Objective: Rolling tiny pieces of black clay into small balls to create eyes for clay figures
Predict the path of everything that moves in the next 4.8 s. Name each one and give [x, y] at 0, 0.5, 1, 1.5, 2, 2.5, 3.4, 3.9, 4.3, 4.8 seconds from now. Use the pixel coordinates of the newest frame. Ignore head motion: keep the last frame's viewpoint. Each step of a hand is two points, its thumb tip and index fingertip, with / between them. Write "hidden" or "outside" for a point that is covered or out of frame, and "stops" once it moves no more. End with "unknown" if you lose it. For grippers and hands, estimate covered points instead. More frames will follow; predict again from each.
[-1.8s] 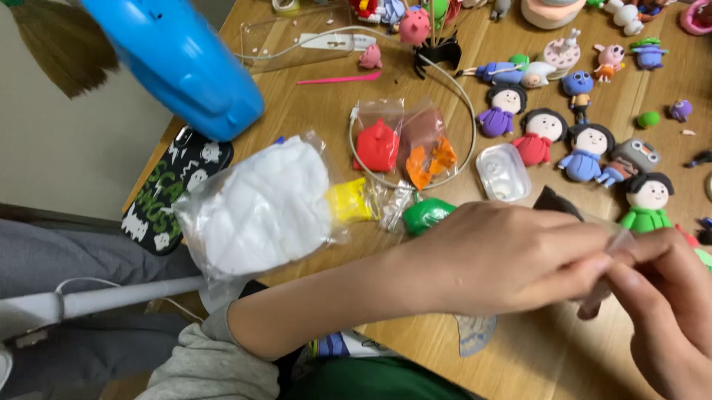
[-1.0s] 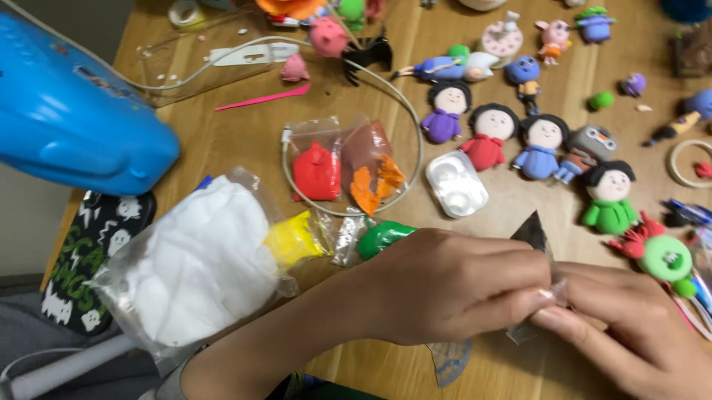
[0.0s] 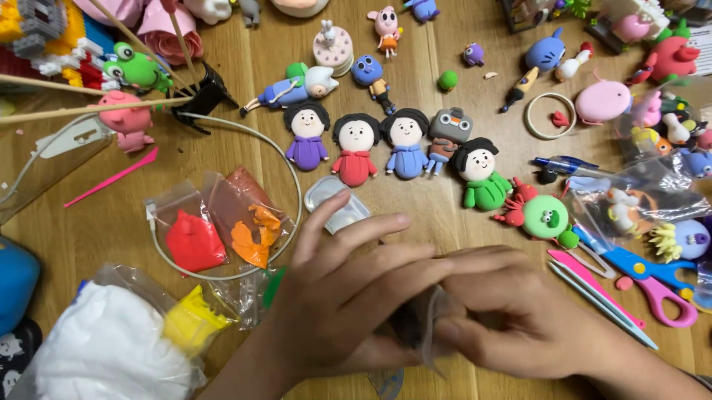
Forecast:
small zip bag of black clay: [421, 320] [400, 259] [402, 265] [407, 267] [403, 253] [406, 249] [397, 253] [400, 238] [406, 239] [403, 258]
left hand: [440, 331]/[439, 265] [445, 275]/[415, 211] [446, 292]/[417, 209] [441, 280]/[419, 206] [402, 272]/[410, 197] [402, 264]/[414, 204] [400, 264]/[412, 202] [395, 253]/[402, 188] [399, 254]/[407, 191] [403, 273]/[418, 208]
right hand: [443, 327]/[464, 336] [440, 263]/[425, 250] [429, 273]/[421, 272] [422, 277]/[411, 266] [436, 255]/[416, 245] [432, 260]/[426, 251] [434, 254]/[430, 246] [497, 208]/[464, 205] [490, 222]/[474, 218] [442, 257]/[438, 247]

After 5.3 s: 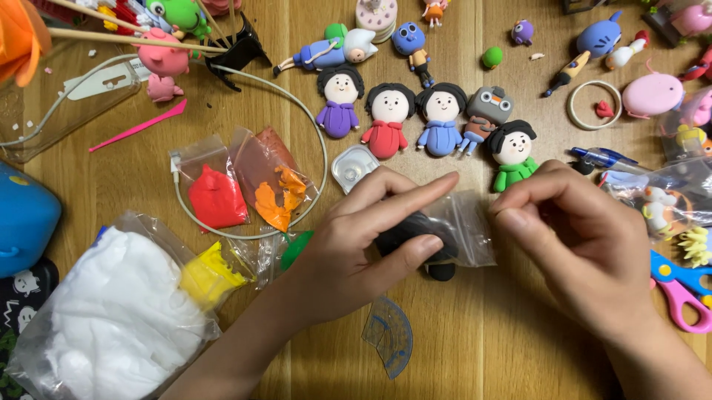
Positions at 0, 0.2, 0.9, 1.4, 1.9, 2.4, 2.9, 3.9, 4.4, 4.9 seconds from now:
small zip bag of black clay: [436, 230] [431, 223] [425, 214] [395, 214] [391, 215] [378, 217] [365, 210] [230, 260] [229, 239] [258, 234]
tiny piece of black clay: [493, 211] [506, 198] hidden hidden hidden hidden hidden hidden hidden [510, 229]
left hand: [431, 242]/[451, 177] [426, 237]/[443, 171] [425, 231]/[431, 164] [394, 215]/[379, 196] [393, 205]/[401, 189] [381, 202]/[384, 198] [355, 200]/[372, 194] [216, 236]/[239, 236] [246, 232]/[232, 213] [510, 245]/[507, 230]
right hand: [508, 212]/[505, 210] [538, 196]/[505, 196] [545, 182]/[535, 193] [492, 215]/[491, 216] [523, 189]/[515, 182] [523, 192]/[516, 183] [573, 157]/[544, 155] [581, 157]/[555, 151] [601, 150]/[563, 158] [525, 207]/[509, 233]

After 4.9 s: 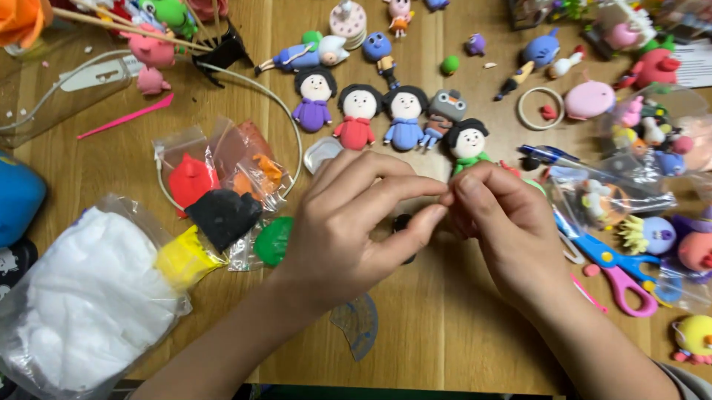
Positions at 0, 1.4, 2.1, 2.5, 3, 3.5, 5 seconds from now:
tiny piece of black clay: [449, 194] [416, 210] [419, 210] [423, 210] [425, 211] [419, 206] [416, 185]
left hand: [442, 201]/[439, 186] [390, 193]/[392, 202] [411, 204]/[411, 211] [406, 201]/[416, 207] [410, 206]/[413, 215] [402, 199]/[418, 209] [404, 189]/[410, 188]
right hand: [467, 179]/[457, 206] [450, 197]/[425, 210] [424, 216]/[433, 204] [431, 212]/[442, 206] [437, 212]/[447, 210] [455, 209]/[455, 203] [466, 185]/[457, 188]

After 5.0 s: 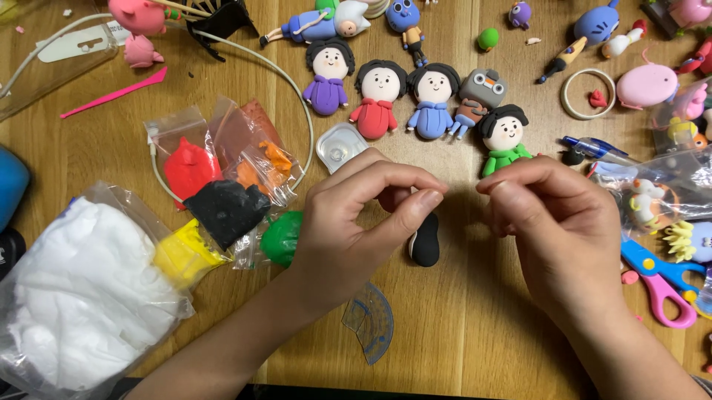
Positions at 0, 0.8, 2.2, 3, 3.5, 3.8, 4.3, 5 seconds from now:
tiny piece of black clay: [446, 190] [452, 198] [460, 213] [458, 204] [436, 213] [436, 217] [450, 209] [458, 215]
left hand: [431, 195]/[438, 193] [441, 208]/[443, 197] [447, 220]/[451, 204] [440, 212]/[448, 196] [411, 195]/[414, 203] [389, 196]/[399, 216] [438, 214]/[437, 198] [430, 222]/[444, 213]
right hand: [499, 186]/[487, 189] [478, 199]/[467, 192] [474, 220]/[457, 215] [490, 206]/[449, 217] [492, 201]/[447, 207] [495, 197]/[443, 213] [475, 214]/[453, 211] [464, 219]/[467, 218]

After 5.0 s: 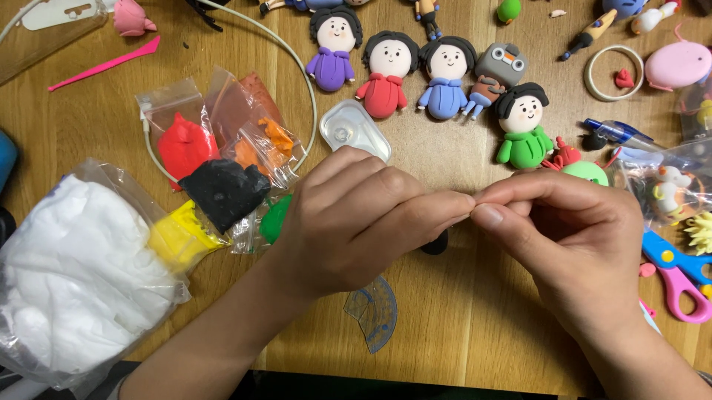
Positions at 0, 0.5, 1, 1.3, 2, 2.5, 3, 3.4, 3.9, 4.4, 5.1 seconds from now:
tiny piece of black clay: [474, 204] [478, 209] [473, 209] [477, 209] [480, 211] [475, 210] [474, 210] [471, 212] [466, 198] [465, 182] [459, 178]
left hand: [447, 211]/[462, 201] [458, 212]/[465, 203] [458, 192]/[460, 197] [459, 206]/[463, 201] [455, 210]/[466, 201] [454, 205]/[464, 203] [464, 211]/[463, 203] [461, 207]/[456, 208] [454, 207]/[455, 189] [445, 195]/[454, 182] [435, 188]/[452, 178]
right hand: [478, 209]/[481, 208] [497, 215]/[481, 207] [496, 211]/[478, 205] [506, 207]/[473, 209] [511, 204]/[475, 213] [484, 215]/[473, 212] [482, 213]/[476, 217] [481, 214]/[475, 214] [501, 211]/[474, 205] [499, 205]/[479, 202] [504, 187]/[467, 184]

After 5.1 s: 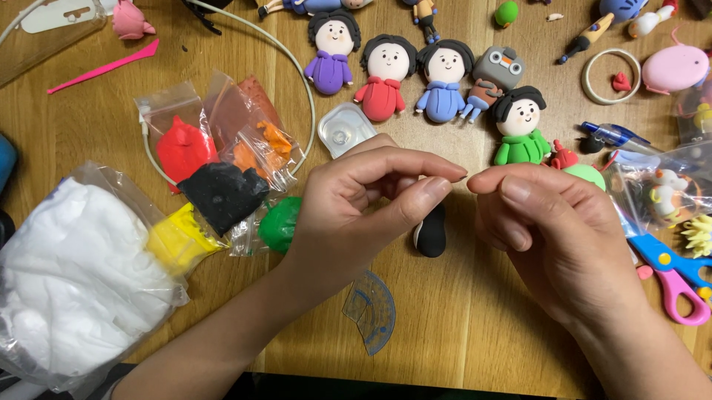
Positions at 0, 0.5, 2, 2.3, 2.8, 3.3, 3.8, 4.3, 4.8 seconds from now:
tiny piece of black clay: [465, 176] [465, 175] [477, 200] [481, 208] [476, 199] [470, 193] [471, 196] [467, 184] [450, 175]
left hand: [441, 186]/[457, 176] [442, 188]/[458, 178] [467, 201]/[465, 202] [468, 196]/[466, 202] [466, 195]/[467, 194] [462, 192]/[456, 187] [463, 194]/[458, 194] [455, 188]/[457, 179] [440, 184]/[439, 177]
right hand: [509, 185]/[472, 182] [501, 199]/[486, 184] [486, 207]/[484, 201] [487, 207]/[488, 209] [501, 204]/[483, 196] [500, 219]/[495, 200] [496, 215]/[506, 198] [509, 201]/[499, 192] [515, 185]/[500, 187]

